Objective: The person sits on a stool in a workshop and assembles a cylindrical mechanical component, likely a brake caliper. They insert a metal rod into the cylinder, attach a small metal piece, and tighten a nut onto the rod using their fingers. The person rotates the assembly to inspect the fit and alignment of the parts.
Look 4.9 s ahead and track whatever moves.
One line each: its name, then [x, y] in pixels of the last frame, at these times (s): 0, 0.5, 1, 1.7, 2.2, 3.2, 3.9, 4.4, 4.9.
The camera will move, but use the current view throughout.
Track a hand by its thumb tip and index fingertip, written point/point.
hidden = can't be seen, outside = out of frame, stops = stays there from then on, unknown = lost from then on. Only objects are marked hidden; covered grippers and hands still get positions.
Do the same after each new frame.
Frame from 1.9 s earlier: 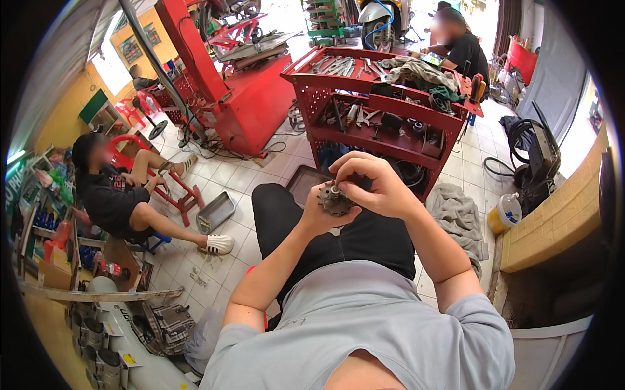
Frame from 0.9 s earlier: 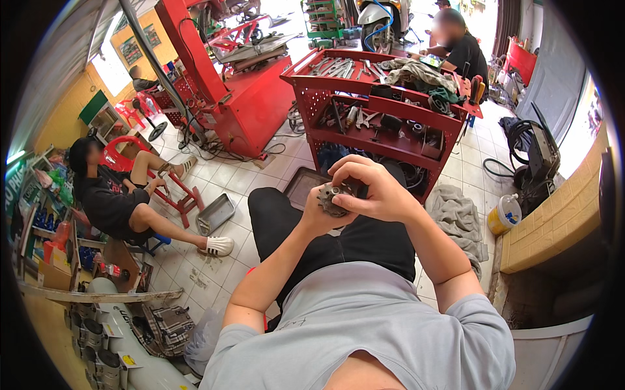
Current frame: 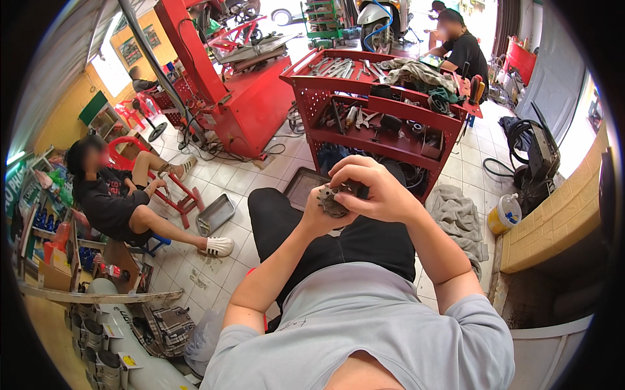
right hand: [343, 200]/[335, 184] [343, 199]/[338, 186] [346, 201]/[336, 186] [345, 204]/[339, 187] [344, 208]/[342, 191] [345, 207]/[341, 191] [348, 204]/[339, 190] [345, 191]/[340, 185] [348, 185]/[336, 180]

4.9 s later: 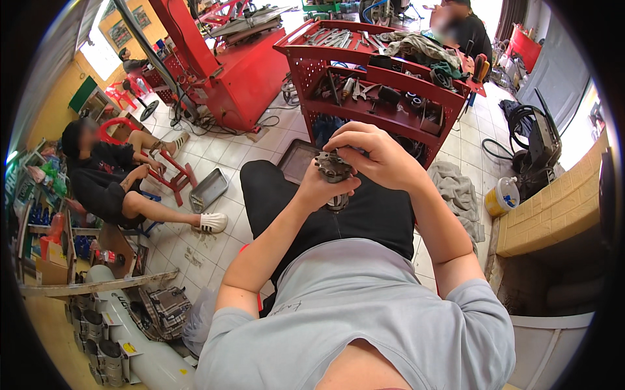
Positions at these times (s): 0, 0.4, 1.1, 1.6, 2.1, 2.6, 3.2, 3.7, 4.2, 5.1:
cylindrical metal assembly with gear end and threaded rod: [334, 173] [335, 173] [323, 175] [284, 164] [287, 163] [329, 170] [335, 168] [330, 168] [305, 165] [315, 173]
left hand: [357, 184]/[350, 173] [358, 184]/[351, 173] [322, 152]/[336, 155] [267, 152]/[284, 145] [277, 143]/[287, 143] [350, 185]/[341, 169] [351, 184]/[342, 171] [350, 177]/[343, 172] [296, 137]/[309, 146] [314, 146]/[327, 154]
right hand: [343, 154]/[331, 148] [341, 157]/[339, 148] [346, 134]/[346, 128] [341, 155]/[343, 151] [337, 196]/[339, 187] [352, 173]/[335, 159] [348, 161]/[350, 152] [355, 156]/[343, 137] [354, 157]/[343, 140] [355, 158]/[341, 147]

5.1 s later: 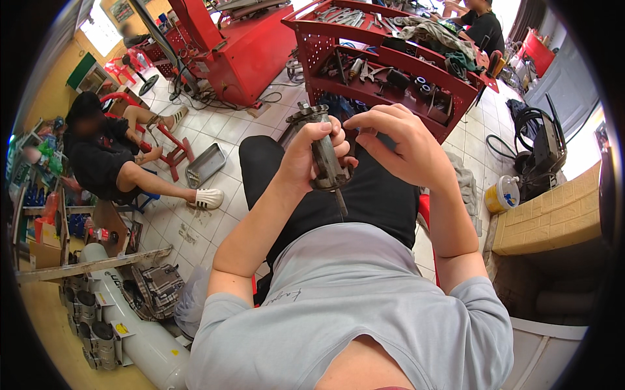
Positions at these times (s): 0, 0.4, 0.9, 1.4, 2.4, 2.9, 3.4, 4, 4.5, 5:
cylindrical metal assembly with gear end and threaded rod: [322, 151] [321, 151] [303, 136] [307, 135] [353, 115] [343, 135] [339, 144] [348, 148] [337, 139] [304, 115]
left hand: [323, 122]/[337, 132] [317, 119]/[331, 131] [286, 100]/[311, 112] [272, 107]/[321, 109] [328, 132]/[325, 100] [339, 154]/[347, 130] [345, 135]/[361, 131] [344, 140]/[360, 133] [330, 124]/[353, 119] [290, 103]/[318, 95]
right hand: [367, 138]/[353, 125] [366, 131]/[350, 109] [325, 176]/[302, 148] [329, 171]/[315, 155] [351, 132]/[360, 103] [344, 157]/[351, 103] [357, 135]/[352, 90] [364, 127]/[351, 99] [361, 122]/[357, 88] [326, 171]/[314, 182]

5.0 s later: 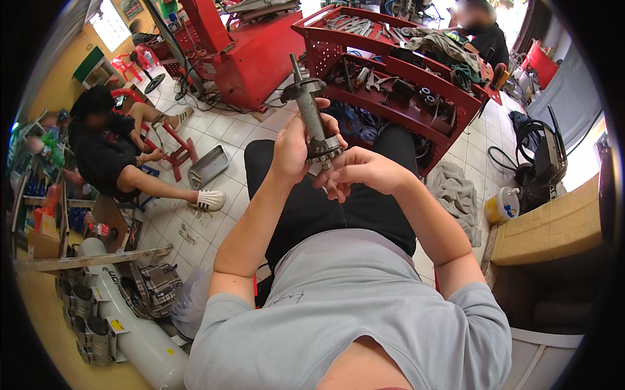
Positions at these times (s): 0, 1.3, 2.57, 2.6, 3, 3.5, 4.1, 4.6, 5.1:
left hand: [300, 109]/[327, 102] [291, 102]/[314, 96] [295, 103]/[314, 95] [296, 103]/[313, 95] [305, 108]/[311, 106] [322, 114]/[317, 98] [313, 111]/[316, 100] stops
right hand: [333, 176]/[320, 187] [319, 164]/[317, 163] [320, 166]/[315, 161] [320, 166]/[315, 160] [319, 168]/[316, 168] [327, 156]/[323, 159] [325, 157]/[323, 161] stops

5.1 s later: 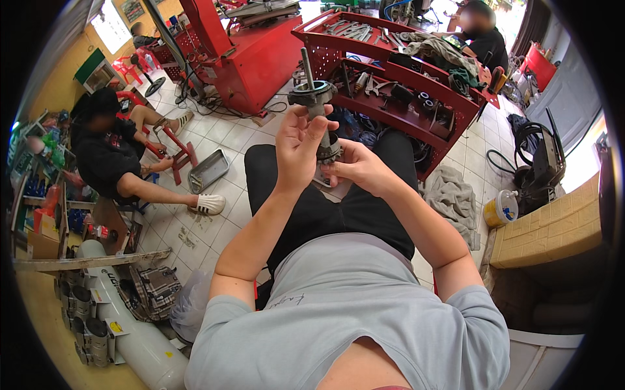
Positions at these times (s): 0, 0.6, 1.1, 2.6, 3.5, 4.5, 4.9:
cylindrical metal assembly with gear end and threaded rod: [318, 124] [317, 116] [313, 115] [288, 105] [291, 104] [316, 122] [338, 147]
short metal bolt piece: hidden hidden hidden hidden hidden [338, 97] [370, 108]
left hand: [316, 118]/[320, 108] [312, 108]/[318, 102] [312, 103]/[314, 108] [286, 98]/[291, 105] [288, 98]/[294, 104] [303, 110]/[319, 113] [311, 125]/[345, 133]
right hand: [323, 164]/[322, 162] [339, 177]/[334, 158] [340, 126]/[342, 122] [334, 199]/[335, 198] [332, 189]/[334, 190] [332, 98]/[330, 95] [379, 120]/[383, 98]

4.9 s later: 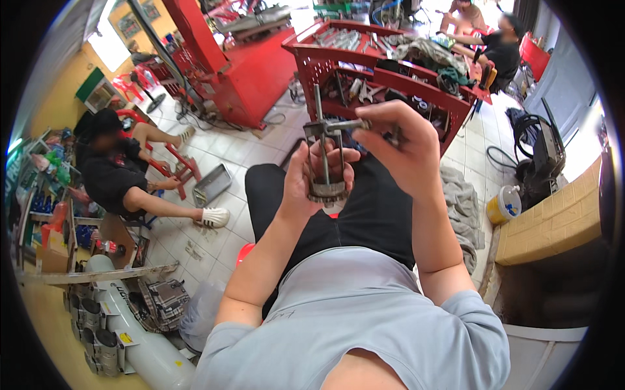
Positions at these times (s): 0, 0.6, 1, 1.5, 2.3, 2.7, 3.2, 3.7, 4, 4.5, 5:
cylindrical metal assembly with gear end and threaded rod: [324, 163] [335, 178] [337, 177] [339, 180] [347, 186] stops
short metal bolt piece: [349, 125] [360, 147] [356, 143] [361, 137] [359, 146] [358, 147] [359, 150] [355, 147] [360, 148] stops
left hand: [297, 143]/[330, 149] [308, 159]/[344, 164] [315, 158]/[341, 165] [319, 161]/[346, 167] [331, 165]/[352, 173] [334, 167]/[357, 176] stops
right hand: [358, 135]/[361, 114] [369, 159]/[372, 139] [364, 152]/[365, 133] [369, 143]/[369, 123] [364, 153]/[357, 138] [367, 149]/[362, 138] [357, 154]/[359, 141] [364, 148]/[355, 137] [361, 151]/[357, 139] [365, 149]/[357, 139] [360, 150]/[374, 145]

